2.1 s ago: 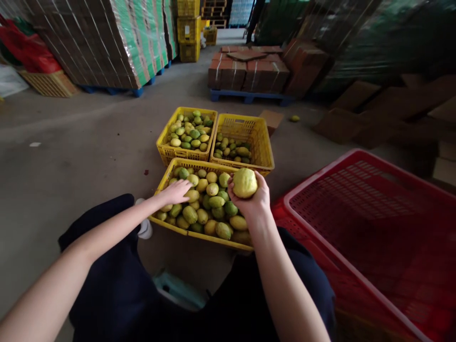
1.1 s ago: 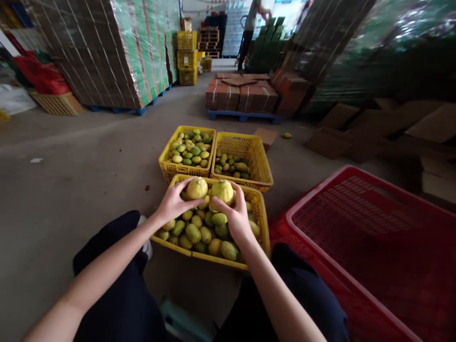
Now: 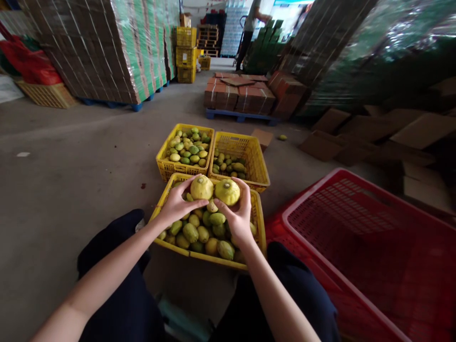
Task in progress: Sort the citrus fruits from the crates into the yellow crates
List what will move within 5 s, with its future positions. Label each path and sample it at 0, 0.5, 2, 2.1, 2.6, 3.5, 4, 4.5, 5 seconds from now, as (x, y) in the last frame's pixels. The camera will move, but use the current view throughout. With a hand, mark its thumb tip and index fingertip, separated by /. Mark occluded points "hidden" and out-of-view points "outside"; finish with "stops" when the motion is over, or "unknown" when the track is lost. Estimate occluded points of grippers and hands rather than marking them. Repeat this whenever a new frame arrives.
large bumpy yellow-green lemon: (227, 192) (219, 199) (228, 198) (229, 198) (224, 198) (211, 200) (211, 200) (206, 198) (217, 201)
smooth yellow lemon: (202, 188) (198, 194) (198, 195) (198, 193) (195, 191) (191, 195) (188, 191) (185, 188) (189, 193)
left hand: (207, 202)/(202, 179) (196, 180)/(201, 189) (195, 181)/(205, 180) (197, 185)/(204, 180) (188, 182)/(197, 180) (183, 184)/(194, 186) (180, 178)/(186, 179) (180, 181)/(184, 179) (185, 182)/(190, 179)
right hand: (217, 200)/(233, 180) (224, 188)/(214, 194) (234, 187)/(228, 186) (233, 190)/(227, 185) (229, 188)/(224, 189) (204, 206)/(209, 191) (200, 207)/(217, 191) (208, 199)/(215, 189) (223, 191)/(218, 190)

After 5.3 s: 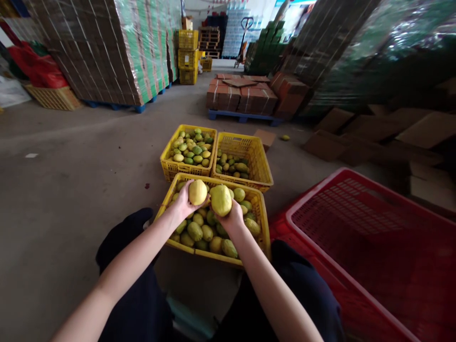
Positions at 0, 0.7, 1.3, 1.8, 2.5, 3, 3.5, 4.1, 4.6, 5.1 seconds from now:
large bumpy yellow-green lemon: (221, 200) (220, 202) (220, 198) (221, 195) (227, 190) (227, 187) (223, 195) (216, 203) (224, 203) (221, 207)
smooth yellow lemon: (197, 192) (196, 191) (197, 189) (197, 185) (208, 186) (204, 180) (205, 187) (198, 192) (196, 190) (198, 197)
left hand: (194, 180)/(199, 182) (191, 182)/(197, 179) (190, 181)/(198, 179) (196, 177)/(193, 173) (214, 197)/(213, 175) (209, 186)/(199, 172) (201, 177)/(207, 179) (190, 181)/(199, 181) (190, 181)/(197, 179) (193, 181)/(202, 185)
right hand: (225, 195)/(222, 190) (229, 189)/(222, 190) (226, 191)/(220, 187) (223, 187)/(231, 186) (222, 194)/(228, 181) (221, 194)/(232, 178) (227, 186)/(224, 185) (225, 191)/(218, 192) (233, 193)/(225, 193) (229, 189)/(226, 195)

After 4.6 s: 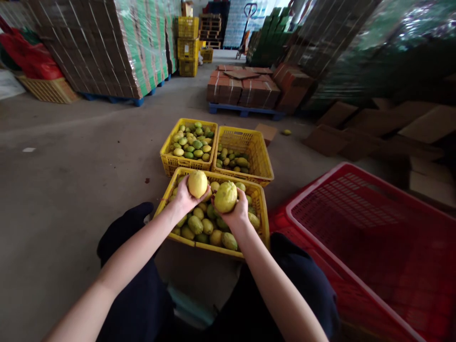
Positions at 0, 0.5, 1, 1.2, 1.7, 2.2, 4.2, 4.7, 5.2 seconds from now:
large bumpy yellow-green lemon: (226, 197) (223, 201) (217, 199) (219, 195) (230, 191) (231, 192) (246, 186) (227, 194) (236, 159)
smooth yellow lemon: (197, 183) (199, 191) (199, 192) (197, 186) (196, 180) (201, 186) (192, 136) (188, 123) (188, 123)
left hand: (191, 175)/(198, 172) (195, 175)/(203, 178) (194, 182)/(200, 183) (191, 177)/(198, 176) (192, 176)/(203, 169) (197, 173)/(205, 165) (198, 152)/(199, 158) (187, 217)/(186, 219) (172, 213)/(170, 210)
right hand: (235, 187)/(227, 186) (231, 183)/(228, 189) (229, 182)/(222, 186) (225, 184)/(221, 184) (237, 182)/(230, 178) (243, 179)/(234, 174) (253, 177)/(247, 170) (229, 184)/(225, 184) (241, 162)/(235, 162)

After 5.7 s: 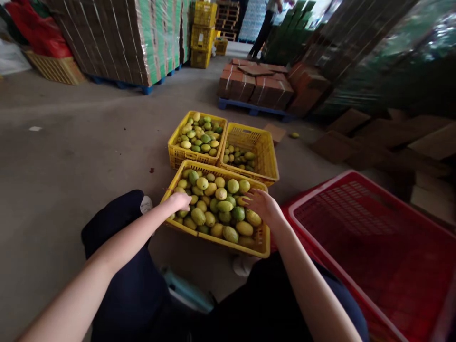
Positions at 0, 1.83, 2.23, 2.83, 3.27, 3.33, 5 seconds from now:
large round yellow-green lemon: hidden (254, 202) (250, 194) (246, 180) (250, 182) (249, 183) (238, 186)
small yellow-green lemon: hidden hidden (207, 182) (223, 177) (225, 179) (225, 180) (207, 180)
left hand: (187, 211)/(188, 206) (209, 201)/(203, 197) (205, 177)/(207, 183) (230, 190)/(229, 169) (232, 194)/(233, 171) (233, 195)/(233, 172) (207, 171)/(212, 175)
right hand: (255, 193)/(251, 190) (257, 187)/(253, 189) (261, 185)/(252, 181) (234, 187)/(252, 170) (239, 186)/(261, 171) (238, 187)/(259, 172) (248, 173)/(239, 175)

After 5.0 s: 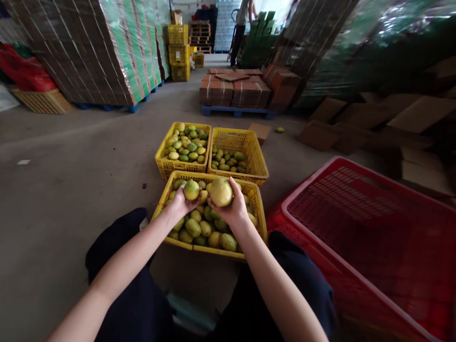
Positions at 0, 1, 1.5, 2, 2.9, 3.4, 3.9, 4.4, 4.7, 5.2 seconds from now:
large round yellow-green lemon: (221, 192) (219, 194) (222, 191) (226, 178) (222, 181) (220, 178) (222, 183) (216, 179) (216, 180) (211, 180)
small yellow-green lemon: (192, 190) (191, 188) (196, 188) (195, 174) (197, 178) (200, 175) (204, 176) (198, 173) (198, 174) (193, 172)
left hand: (191, 181)/(195, 184) (189, 176)/(193, 183) (190, 177)/(202, 182) (204, 177)/(197, 166) (205, 188)/(198, 169) (195, 172)/(194, 173) (199, 176)/(199, 174) (193, 175)/(194, 170) (196, 175)/(196, 171) (187, 170)/(188, 168)
right hand: (229, 177)/(221, 181) (221, 190)/(216, 184) (227, 182)/(222, 182) (215, 183)/(229, 170) (212, 192)/(232, 173) (228, 176)/(226, 173) (223, 177)/(224, 178) (222, 178)/(224, 177) (216, 182)/(219, 178) (217, 185)/(219, 179)

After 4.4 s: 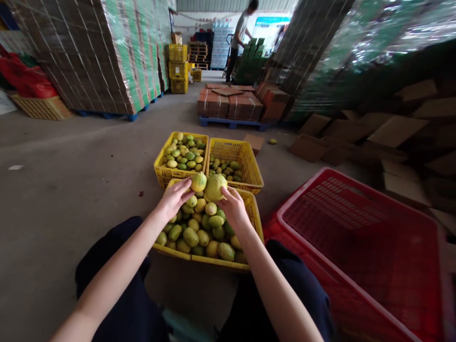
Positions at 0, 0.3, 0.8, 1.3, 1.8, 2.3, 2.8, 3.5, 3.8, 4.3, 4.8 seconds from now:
large round yellow-green lemon: (216, 187) (215, 188) (211, 188) (212, 193) (214, 198) (225, 192) (220, 197) (213, 204) (218, 198) (225, 196) (213, 201)
small yellow-green lemon: (198, 181) (198, 182) (193, 180) (195, 185) (199, 190) (202, 195) (201, 193) (197, 193) (202, 191) (203, 193) (195, 191)
left hand: (194, 182)/(194, 178) (196, 183)/(196, 179) (188, 178)/(189, 176) (200, 186)/(196, 180) (202, 190)/(201, 183) (206, 208)/(202, 187) (206, 201)/(203, 186) (200, 182)/(203, 192) (206, 197)/(204, 182) (207, 206)/(206, 185) (196, 178)/(200, 192)
right hand: (221, 187)/(223, 186) (216, 190)/(218, 186) (216, 193)/(218, 187) (214, 191)/(214, 186) (216, 190)/(214, 188) (214, 201)/(222, 182) (222, 189)/(219, 186) (218, 189)/(211, 193) (218, 190)/(218, 185) (218, 196)/(221, 186) (217, 192)/(209, 193)

